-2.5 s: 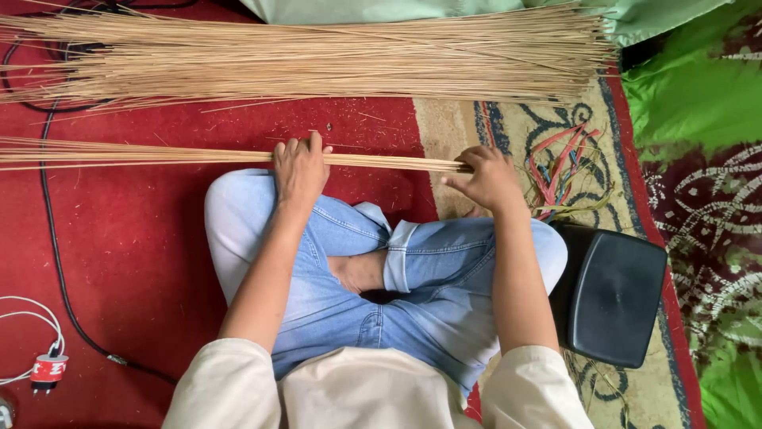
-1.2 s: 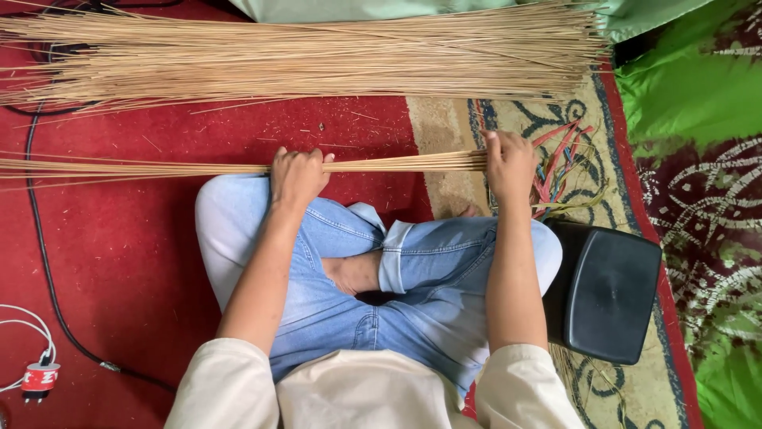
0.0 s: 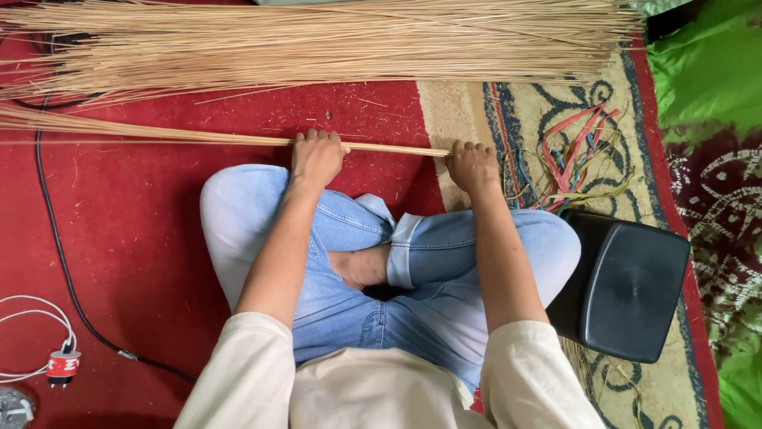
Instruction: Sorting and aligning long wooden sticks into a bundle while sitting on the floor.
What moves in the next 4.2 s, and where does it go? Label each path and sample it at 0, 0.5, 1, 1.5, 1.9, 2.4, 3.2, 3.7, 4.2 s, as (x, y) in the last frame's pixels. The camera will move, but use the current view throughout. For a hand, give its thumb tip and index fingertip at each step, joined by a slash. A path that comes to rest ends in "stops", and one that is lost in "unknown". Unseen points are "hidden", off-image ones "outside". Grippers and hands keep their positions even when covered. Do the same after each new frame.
small bundle of thin wooden sticks: (244, 139) (250, 144) (252, 145) (250, 152) (250, 150) (250, 151) (251, 146) (244, 131) (245, 156)
left hand: (343, 146)/(330, 143) (340, 150)/(332, 146) (337, 150)/(333, 151) (328, 155)/(326, 154) (329, 158)/(324, 156) (330, 158)/(326, 158) (338, 156)/(334, 155) (325, 130)/(319, 129) (348, 155)/(331, 152)
right hand: (449, 160)/(462, 155) (450, 157)/(454, 151) (511, 105)/(494, 115) (456, 149)/(465, 158) (435, 162)/(456, 155) (441, 164)/(451, 152) (496, 105)/(466, 126) (444, 133)/(452, 157) (470, 107)/(470, 129)

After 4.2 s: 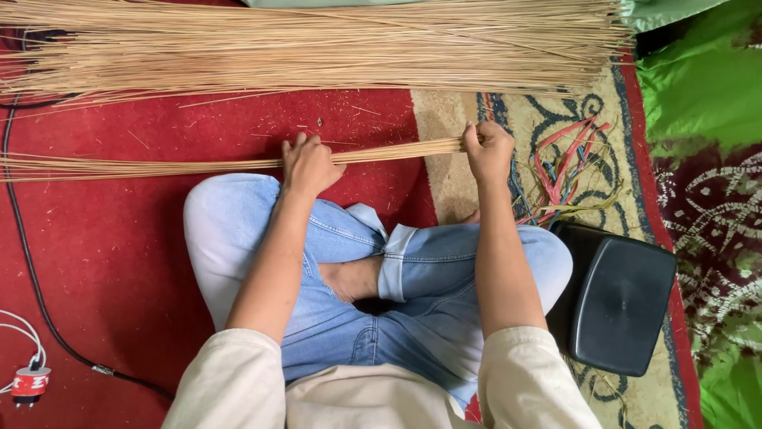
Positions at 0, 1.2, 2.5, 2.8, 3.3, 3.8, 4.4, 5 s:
small bundle of thin wooden sticks: (238, 166) (237, 154) (235, 158) (236, 159) (235, 156) (235, 155) (232, 156) (223, 153)
left hand: (345, 165)/(327, 160) (338, 150)/(324, 150) (337, 162)/(332, 159) (335, 160)/(330, 157) (347, 159)/(334, 156) (344, 160)/(333, 154) (347, 158)/(335, 143) (340, 120)/(330, 86)
right hand: (471, 124)/(471, 145) (458, 169)/(463, 161) (457, 140)/(450, 161) (414, 164)/(434, 166) (419, 167)/(432, 161) (424, 168)/(430, 160) (417, 165)/(429, 145) (431, 122)/(443, 93)

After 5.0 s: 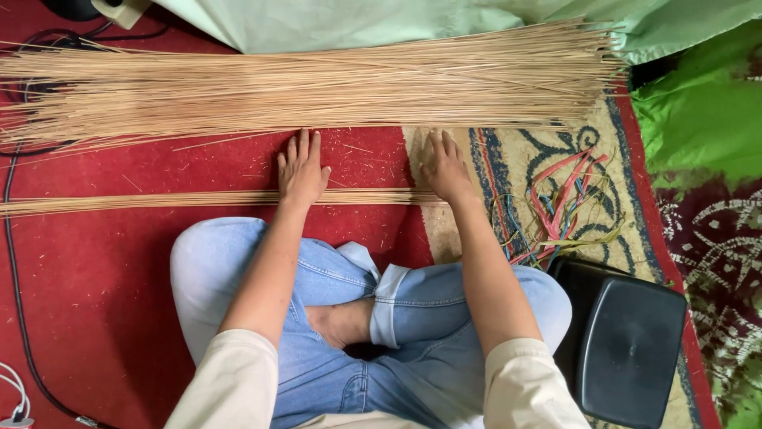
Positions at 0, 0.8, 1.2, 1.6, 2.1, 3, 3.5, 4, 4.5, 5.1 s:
single long thin wooden stick: hidden (270, 137) (297, 143) (280, 154) (221, 256) (224, 309) (248, 285) (318, 264) (326, 259) (332, 262)
left hand: (328, 170)/(317, 136) (323, 158)/(317, 141) (321, 160)/(319, 144) (317, 148)/(316, 150) (252, 240)/(239, 244) (342, 291)/(325, 301) (325, 275)/(312, 284) (333, 266)/(325, 271) (327, 256)/(315, 261) (333, 261)/(320, 266)
right hand: (422, 166)/(432, 136) (421, 164)/(425, 128) (429, 164)/(432, 148) (433, 147)/(440, 143) (454, 225)/(460, 228) (442, 277)/(449, 276) (444, 269)/(451, 268) (435, 268)/(443, 267) (438, 258)/(442, 257) (433, 258)/(442, 259)

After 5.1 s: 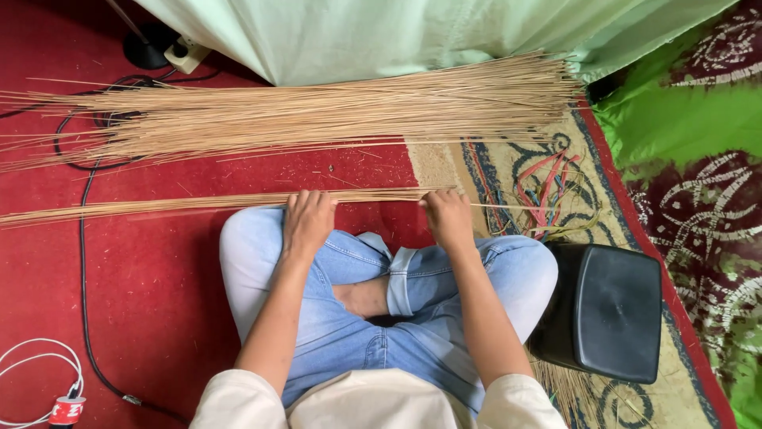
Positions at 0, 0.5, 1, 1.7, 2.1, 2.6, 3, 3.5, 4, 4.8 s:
single long thin wooden stick: (336, 203) (394, 193) (424, 193) (410, 191) (360, 190) (282, 194) (291, 188) (247, 193) (230, 197) (311, 190)
left hand: (336, 201)/(325, 205) (336, 196)/(320, 203) (329, 192)/(315, 200) (340, 194)/(325, 200) (332, 189)/(316, 195) (339, 193)/(325, 199) (314, 181)/(303, 188) (340, 194)/(324, 198) (337, 194)/(318, 200) (323, 187)/(309, 196)
right hand: (419, 201)/(427, 204) (426, 193)/(432, 196) (418, 190)/(423, 194) (409, 191)/(414, 195) (413, 190)/(417, 194) (405, 199)/(412, 202) (435, 183)/(432, 181) (405, 211)/(403, 207) (405, 205)/(410, 204) (431, 193)/(431, 199)

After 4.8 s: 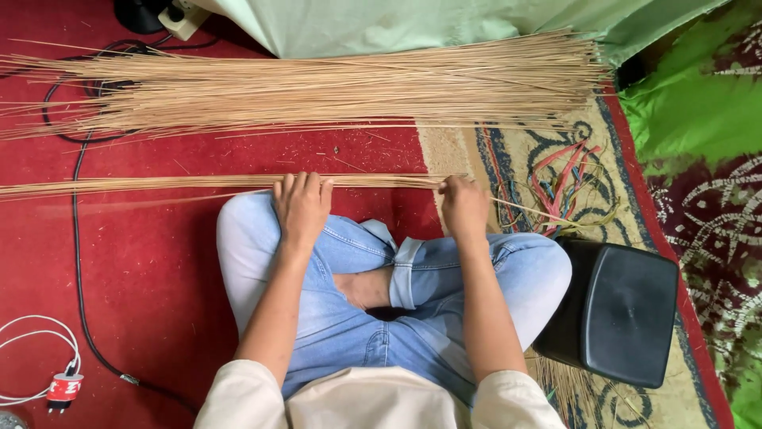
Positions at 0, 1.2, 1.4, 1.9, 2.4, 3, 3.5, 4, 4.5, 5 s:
single long thin wooden stick: (319, 181) (460, 194) (457, 187) (361, 180) (294, 184) (250, 183) (244, 184) (274, 183) (291, 190) (355, 185)
left hand: (332, 179)/(317, 187) (350, 189)/(328, 192) (333, 179)/(314, 188) (332, 180)/(318, 187) (346, 184)/(327, 190) (343, 184)/(325, 186) (343, 186)/(324, 189) (342, 187)/(324, 188) (343, 193)/(332, 195) (334, 186)/(319, 189)
right hand: (444, 187)/(444, 193) (430, 194)/(433, 194) (438, 188)/(440, 187) (432, 191)/(430, 189) (414, 196)/(422, 197) (422, 190)/(427, 192) (420, 190)/(426, 192) (408, 196)/(424, 196) (408, 199)/(416, 195) (429, 186)/(433, 191)

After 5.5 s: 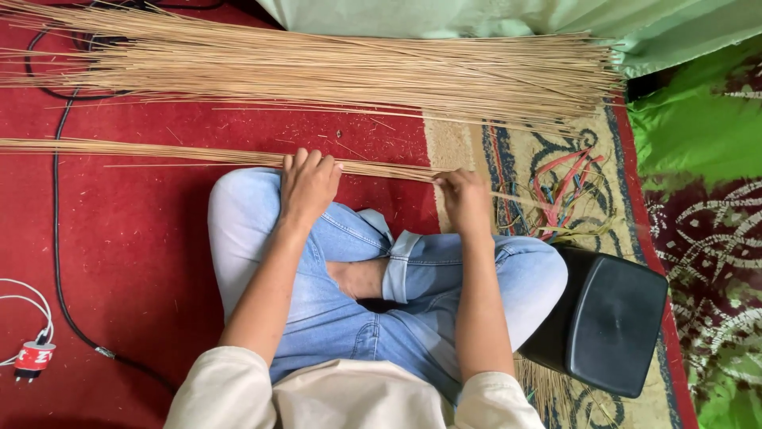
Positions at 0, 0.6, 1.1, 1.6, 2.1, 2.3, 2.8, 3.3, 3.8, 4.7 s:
single long thin wooden stick: (381, 172) (300, 165) (260, 159) (246, 153) (254, 158) (251, 157) (300, 170) (387, 171) (414, 175) (399, 177)
left hand: (341, 164)/(328, 168) (347, 171)/(330, 174) (341, 168)/(330, 170) (369, 183)/(352, 184) (343, 171)/(333, 172) (352, 176)/(343, 177) (341, 166)/(334, 171) (352, 165)/(336, 169) (351, 165)/(327, 169) (348, 166)/(336, 173)
right hand: (437, 181)/(437, 183) (447, 185)/(453, 185) (433, 185)/(435, 188) (413, 199)/(419, 203) (440, 189)/(442, 188) (424, 191)/(425, 187) (441, 183)/(444, 184) (444, 180)/(448, 181) (446, 180)/(450, 181) (442, 183)/(444, 183)

